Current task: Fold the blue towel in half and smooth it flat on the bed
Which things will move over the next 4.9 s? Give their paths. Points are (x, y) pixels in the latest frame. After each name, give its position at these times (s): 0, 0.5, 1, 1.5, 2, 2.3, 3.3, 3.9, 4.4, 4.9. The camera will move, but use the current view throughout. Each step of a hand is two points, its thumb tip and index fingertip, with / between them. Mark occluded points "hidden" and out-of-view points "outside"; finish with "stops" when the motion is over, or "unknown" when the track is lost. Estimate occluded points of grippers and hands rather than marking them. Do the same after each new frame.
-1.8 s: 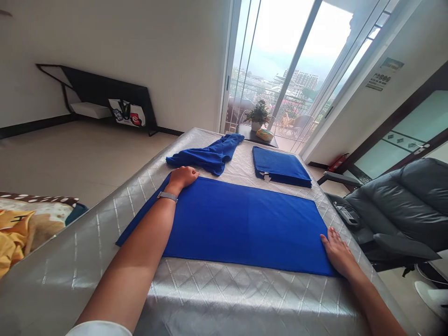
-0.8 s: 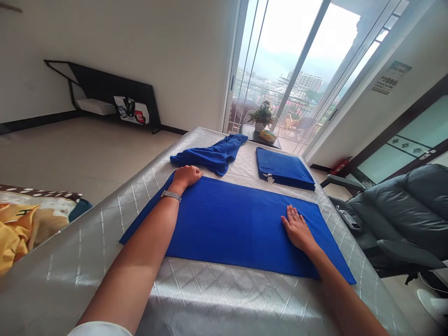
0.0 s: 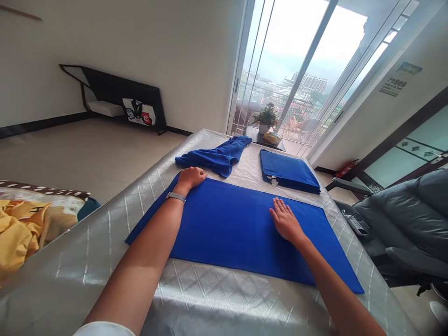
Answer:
left hand: (205, 175)/(203, 178) (204, 175)/(202, 178) (203, 174)/(200, 178) (236, 190)/(233, 190) (260, 205)/(255, 192) (245, 197)/(239, 186) (195, 180)/(187, 171) (196, 179)/(186, 170) (258, 214)/(253, 198) (251, 210)/(244, 195)
right hand: (271, 211)/(274, 201) (294, 208)/(297, 200) (309, 211)/(312, 205) stops

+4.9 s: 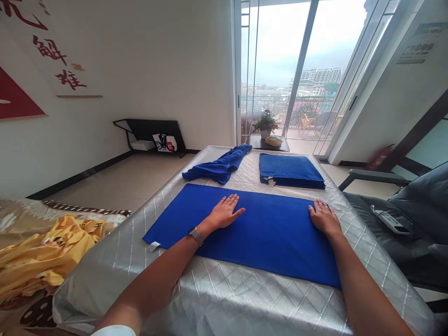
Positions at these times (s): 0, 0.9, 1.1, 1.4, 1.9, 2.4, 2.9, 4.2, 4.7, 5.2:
left hand: (244, 210)/(241, 197) (227, 199)/(220, 190) (202, 191)/(195, 186) (191, 190)/(181, 186) (255, 219)/(249, 202) (224, 216)/(217, 201) (176, 215)/(170, 205) (174, 231)/(163, 216) (184, 234)/(176, 217) (228, 258)/(229, 231)

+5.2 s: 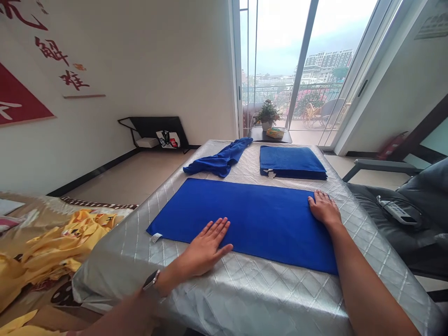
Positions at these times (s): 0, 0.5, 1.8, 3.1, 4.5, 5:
left hand: (227, 246)/(228, 222) (173, 231)/(165, 216) (174, 211)/(168, 200) (181, 202)/(174, 194) (198, 184)/(192, 180) (198, 183)/(193, 179)

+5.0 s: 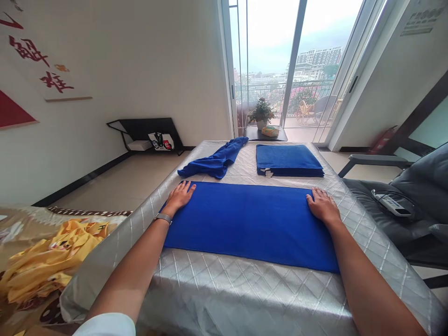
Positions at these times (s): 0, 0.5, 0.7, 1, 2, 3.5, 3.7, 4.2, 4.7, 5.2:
left hand: (194, 186)/(189, 182) (192, 183)/(189, 178) (220, 186)/(220, 181) (254, 196)/(252, 188) (194, 186)/(188, 181) (190, 189)/(185, 183) (191, 189)/(186, 183) (217, 189)/(213, 181) (243, 205)/(238, 192) (186, 198)/(179, 191)

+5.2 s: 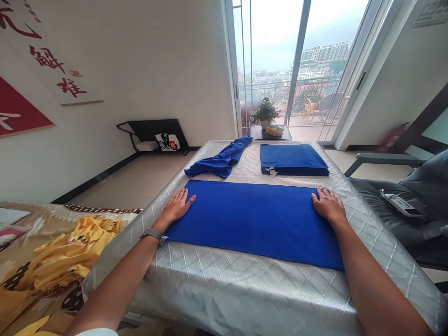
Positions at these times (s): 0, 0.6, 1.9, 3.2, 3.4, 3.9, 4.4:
left hand: (193, 197)/(186, 189) (235, 208)/(232, 193) (219, 215)/(214, 199) (206, 222)/(200, 206) (301, 287)/(301, 260) (376, 280)/(366, 277) (374, 279)/(368, 281)

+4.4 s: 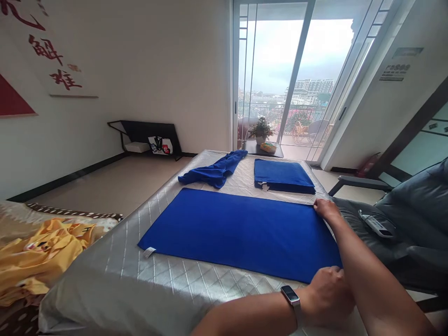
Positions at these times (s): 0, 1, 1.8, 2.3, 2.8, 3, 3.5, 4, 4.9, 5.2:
blue towel: (243, 232) (244, 229) (220, 230) (223, 233) (217, 231) (216, 229) (209, 212) (245, 203) (245, 191) (247, 192)
left hand: (353, 296)/(348, 299) (335, 266)/(331, 252) (153, 238)/(154, 243) (156, 241)/(158, 240) (156, 242)/(158, 241) (155, 239)/(159, 237) (146, 203)/(147, 197) (188, 131)/(190, 126) (185, 138)/(187, 139) (189, 141)/(197, 143)
right hand: (315, 206)/(314, 206) (319, 185)/(314, 185) (200, 178)/(198, 177) (194, 190)/(193, 189) (204, 180)/(202, 179) (211, 182)/(210, 181) (247, 164)/(245, 162) (321, 146)/(322, 145) (299, 149)/(307, 148) (297, 152)/(304, 150)

